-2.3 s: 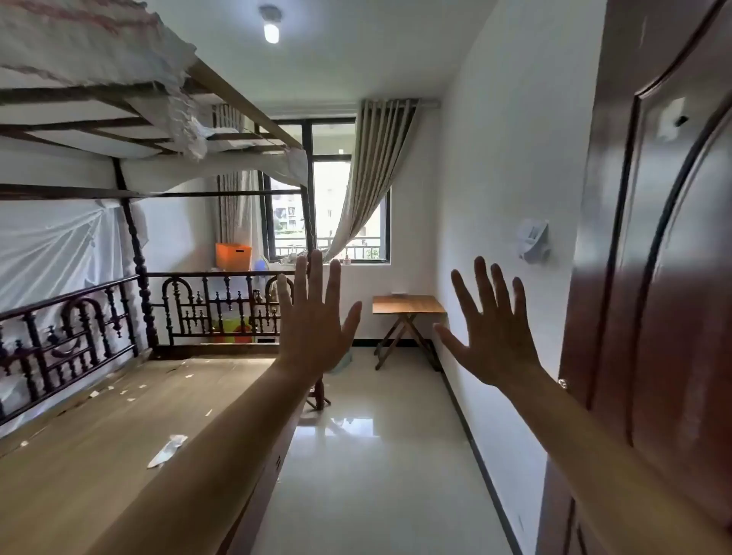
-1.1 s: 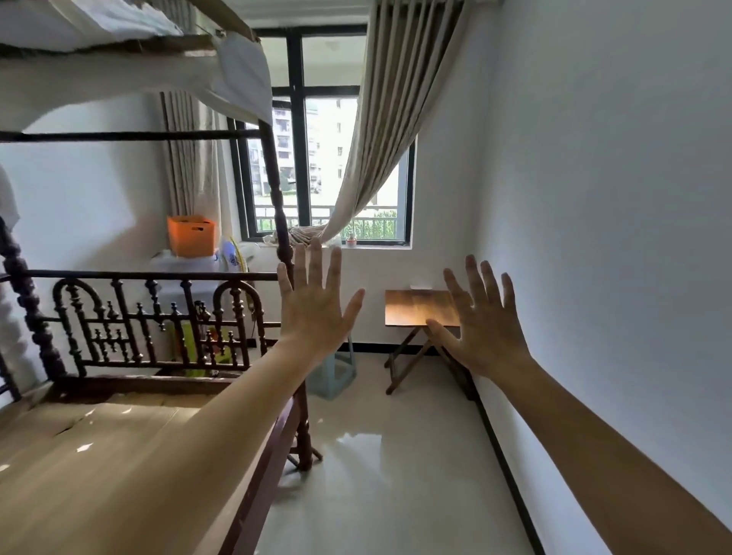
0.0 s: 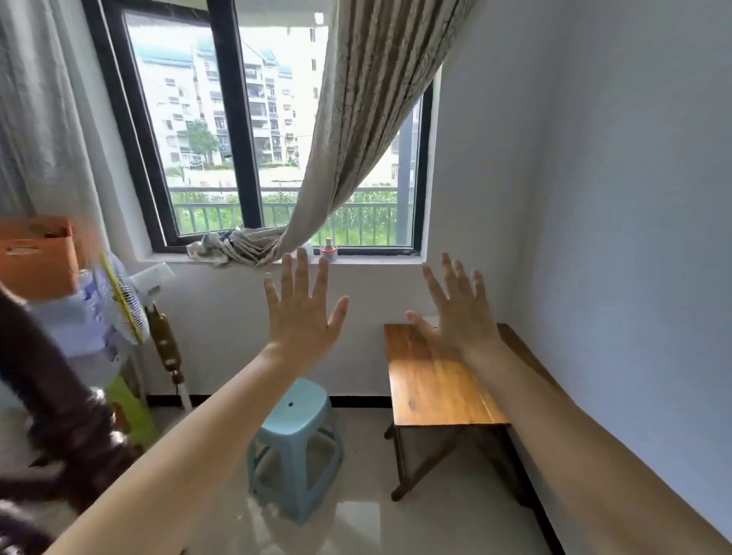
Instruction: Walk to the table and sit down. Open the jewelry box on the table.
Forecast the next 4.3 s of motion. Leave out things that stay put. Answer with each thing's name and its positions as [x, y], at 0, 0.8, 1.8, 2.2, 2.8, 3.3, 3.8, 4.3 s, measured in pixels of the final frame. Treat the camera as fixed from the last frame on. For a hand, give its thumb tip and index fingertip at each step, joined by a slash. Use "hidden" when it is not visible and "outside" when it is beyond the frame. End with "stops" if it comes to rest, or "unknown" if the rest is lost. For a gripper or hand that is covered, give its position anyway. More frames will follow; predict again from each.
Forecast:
clear jewelry box with white lid: [431, 323] [431, 323] [431, 323] [431, 323] [431, 323] [437, 319] [434, 329] [418, 344]
left hand: [344, 297]/[320, 257] [403, 231]/[395, 215] [454, 316]/[460, 311] [448, 350]/[455, 347] [414, 349]/[425, 348] [430, 333]/[437, 321] [420, 341]/[432, 334] [405, 348]/[420, 332]
right hand: [410, 310]/[428, 261] [435, 241]/[448, 221] [467, 322]/[488, 323] [455, 356]/[474, 361] [423, 360]/[438, 364] [419, 357]/[435, 362] [420, 358]/[436, 362] [411, 354]/[426, 348]

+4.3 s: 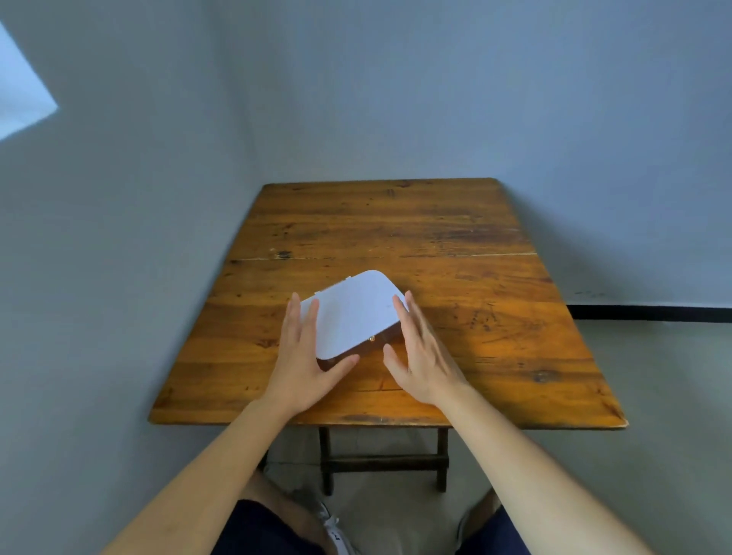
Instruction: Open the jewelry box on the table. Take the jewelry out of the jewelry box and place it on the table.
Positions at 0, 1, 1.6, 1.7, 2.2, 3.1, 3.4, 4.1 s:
clear jewelry box with white lid: [353, 316] [343, 317] [333, 306] stops
gold necklace with red pendant: hidden hidden [312, 349] [312, 349] hidden hidden hidden [317, 307]
silver necklace with round pendant: hidden [348, 329] [348, 329] [348, 329] [348, 329] [351, 345] [352, 341] [371, 289]
left hand: [358, 355]/[318, 296] [339, 314]/[282, 266] [307, 267]/[287, 264] [307, 274]/[284, 269] [321, 322]/[310, 297] [329, 362]/[333, 353] [327, 363]/[332, 347] [322, 306]/[323, 288]
right hand: [383, 344]/[397, 294] [367, 269]/[383, 228] [359, 288]/[367, 258] [359, 289]/[367, 259] [357, 311]/[350, 292] [343, 354]/[342, 340] [341, 352]/[343, 339] [363, 290]/[368, 288]

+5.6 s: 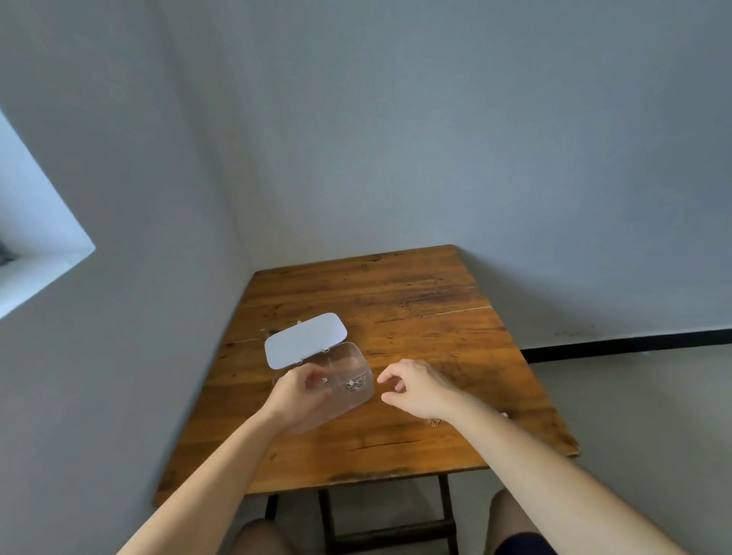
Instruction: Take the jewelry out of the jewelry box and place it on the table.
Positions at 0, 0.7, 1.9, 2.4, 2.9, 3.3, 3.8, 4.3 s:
silver chain necklace with white charm: [355, 385] [355, 385] hidden [323, 375] [407, 324] [458, 335] [474, 382] hidden
thin necklace with flower pendant: hidden hidden hidden [293, 357] [365, 324] [411, 347] [420, 381] [416, 381]
left hand: [329, 388]/[328, 373] [305, 396]/[306, 377] [299, 394]/[305, 385] [292, 347]/[289, 334] [359, 310]/[357, 299] [409, 300]/[408, 288] [404, 376]/[404, 366] [327, 364]/[327, 355]
right hand: [383, 393]/[378, 378] [346, 404]/[345, 372] [334, 404]/[340, 394] [318, 361]/[323, 365] [406, 306]/[410, 310] [460, 314]/[462, 316] [479, 371]/[478, 365] [390, 362]/[389, 352]

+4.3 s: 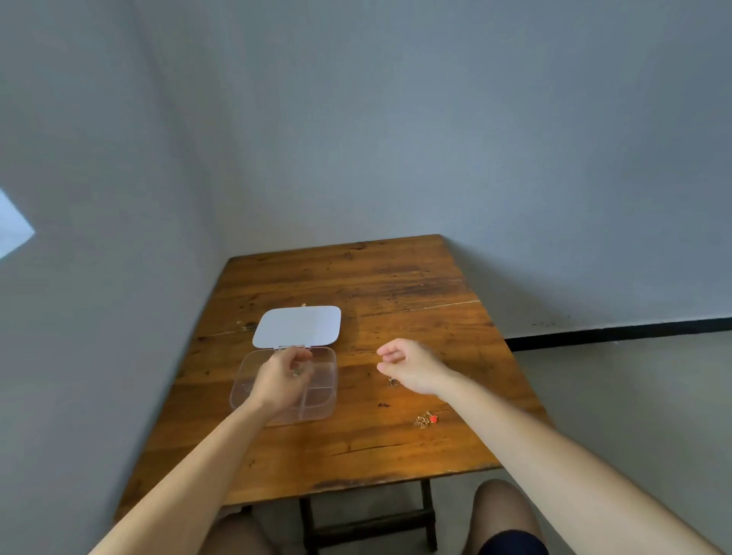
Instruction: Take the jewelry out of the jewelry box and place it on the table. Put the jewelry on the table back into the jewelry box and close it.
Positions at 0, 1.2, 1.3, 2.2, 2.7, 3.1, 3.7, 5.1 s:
silver necklace with round pendant: [482, 414] [482, 414] [482, 414] [482, 414] [482, 414] [482, 414] [473, 412] [327, 392]
small fine silver necklace: [295, 371] hidden hidden [373, 289] [424, 356] stops
left hand: [310, 364]/[310, 354] [241, 374]/[249, 368] [240, 373]/[249, 368] [322, 322]/[321, 318] [392, 388]/[383, 374] [440, 419]/[424, 402] [434, 421]/[428, 424] [289, 367]/[292, 370]
right hand: [379, 362]/[377, 351] [280, 394]/[283, 385] [279, 397]/[282, 385] [374, 282]/[373, 276] [430, 365]/[425, 350] [473, 387]/[471, 379] [473, 417]/[476, 413] [341, 356]/[335, 357]

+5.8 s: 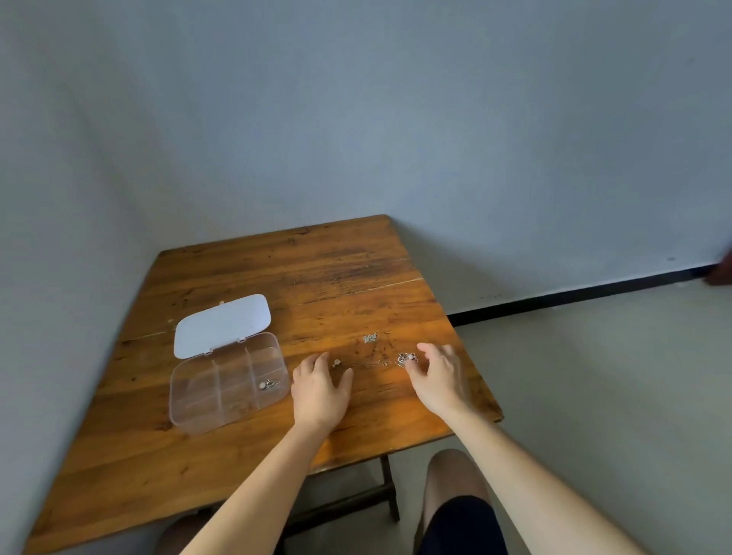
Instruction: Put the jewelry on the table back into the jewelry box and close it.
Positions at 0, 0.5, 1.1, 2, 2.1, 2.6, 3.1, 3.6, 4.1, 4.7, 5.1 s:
silver chain necklace with white charm: [405, 359] [401, 359] [393, 359] [265, 291] [261, 298] [269, 357] stops
thin necklace with flower pendant: [352, 363] [373, 362] [320, 366] [189, 314] [192, 321] [224, 374] stops
small fine silver necklace: [369, 338] [369, 338] [369, 338] [369, 338] [369, 338] [369, 338] [370, 339] [370, 340] [382, 283] [373, 274] [372, 278]
left hand: [348, 365]/[326, 351] [352, 362]/[346, 361] [312, 354]/[311, 356] [179, 261]/[173, 262] [183, 267]/[176, 267] [216, 334]/[212, 331] [312, 332]/[309, 324] [342, 354]/[329, 329] [344, 317]/[331, 297] [348, 315]/[333, 298] [340, 303]/[327, 291]
right hand: [409, 358]/[418, 344] [403, 359]/[406, 353] [394, 345]/[392, 347] [263, 277]/[263, 279] [258, 286]/[258, 287] [271, 331]/[269, 329] [359, 332]/[357, 326] [364, 340]/[368, 330] [379, 272]/[380, 273] [373, 255]/[374, 257] [379, 266]/[377, 266]

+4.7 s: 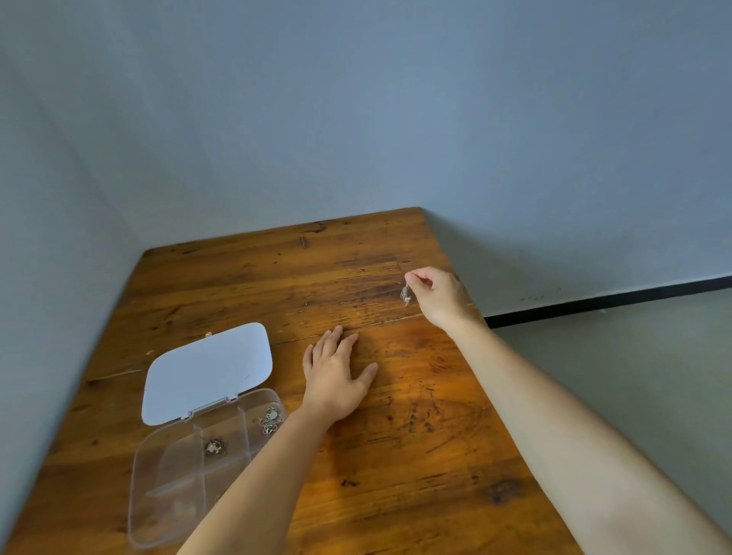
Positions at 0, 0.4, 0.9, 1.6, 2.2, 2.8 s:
clear jewelry box with white lid: [206, 434] [206, 434] [206, 434] [213, 431] [194, 503] [191, 488]
left hand: [375, 358]/[356, 329] [366, 347]/[348, 324] [196, 390]/[177, 365] [146, 341]/[113, 331] [131, 502]/[99, 454] outside/[163, 506]
right hand: [409, 275]/[410, 274] [421, 297]/[417, 293] [304, 357]/[311, 335] [239, 330]/[256, 299] [242, 459]/[264, 391] [278, 487]/[274, 422]

